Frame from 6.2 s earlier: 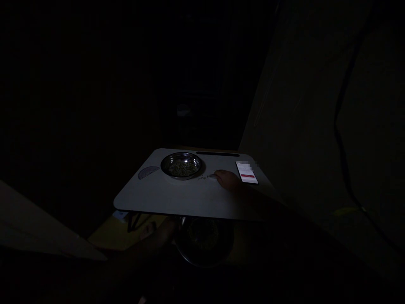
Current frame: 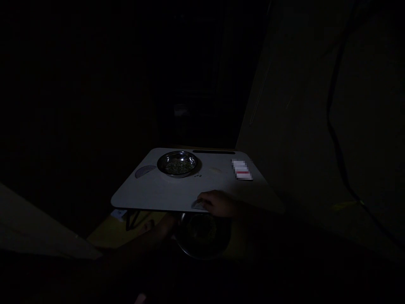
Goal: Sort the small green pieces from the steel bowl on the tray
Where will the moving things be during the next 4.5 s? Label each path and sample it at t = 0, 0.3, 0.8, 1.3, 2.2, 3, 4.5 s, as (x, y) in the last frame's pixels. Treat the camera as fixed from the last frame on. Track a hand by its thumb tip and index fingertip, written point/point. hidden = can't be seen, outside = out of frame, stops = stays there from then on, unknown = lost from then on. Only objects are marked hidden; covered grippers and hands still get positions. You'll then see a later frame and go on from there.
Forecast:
small clear plastic scraper: (198, 204) (206, 183) (207, 173) (206, 175) (205, 174) (203, 177) (197, 199)
right hand: (204, 204)/(197, 202) (211, 184)/(207, 183) (211, 174)/(208, 174) (210, 174)/(207, 175) (210, 175)/(206, 175) (208, 176)/(205, 176) (202, 200)/(197, 198)

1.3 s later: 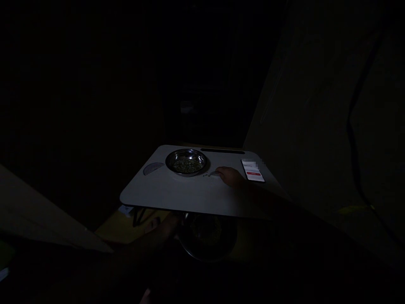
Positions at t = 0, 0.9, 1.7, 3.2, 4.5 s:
small clear plastic scraper: (215, 174) (214, 174) (211, 176) (207, 199) (211, 177)
right hand: (219, 174)/(216, 174) (218, 175)/(215, 174) (217, 176)/(213, 175) (212, 201)/(206, 198) (215, 179)/(213, 178)

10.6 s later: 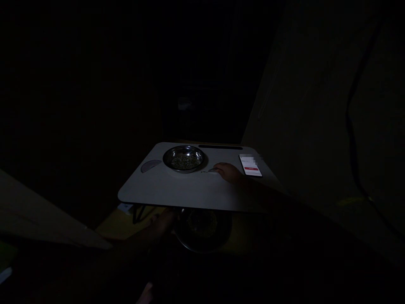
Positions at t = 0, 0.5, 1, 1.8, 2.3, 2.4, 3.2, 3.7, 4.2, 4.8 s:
right hand: (216, 170)/(212, 170) (216, 171)/(212, 171) (216, 171)/(211, 171) (215, 171)/(211, 170) (213, 171)/(209, 170) (213, 171)/(209, 171) (212, 171)/(209, 171) (212, 173)/(209, 172) (207, 174)/(205, 172) (211, 172)/(209, 171)

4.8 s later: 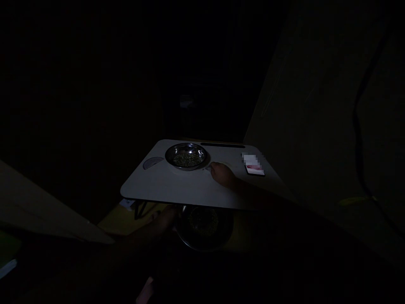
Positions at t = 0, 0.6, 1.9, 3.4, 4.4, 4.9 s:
small clear plastic scraper: (208, 168) (212, 166) (210, 168) (209, 173) (209, 175) (207, 176)
small cluster of green bits: (204, 170) (204, 170) (204, 170) (207, 174) (208, 178) (208, 181)

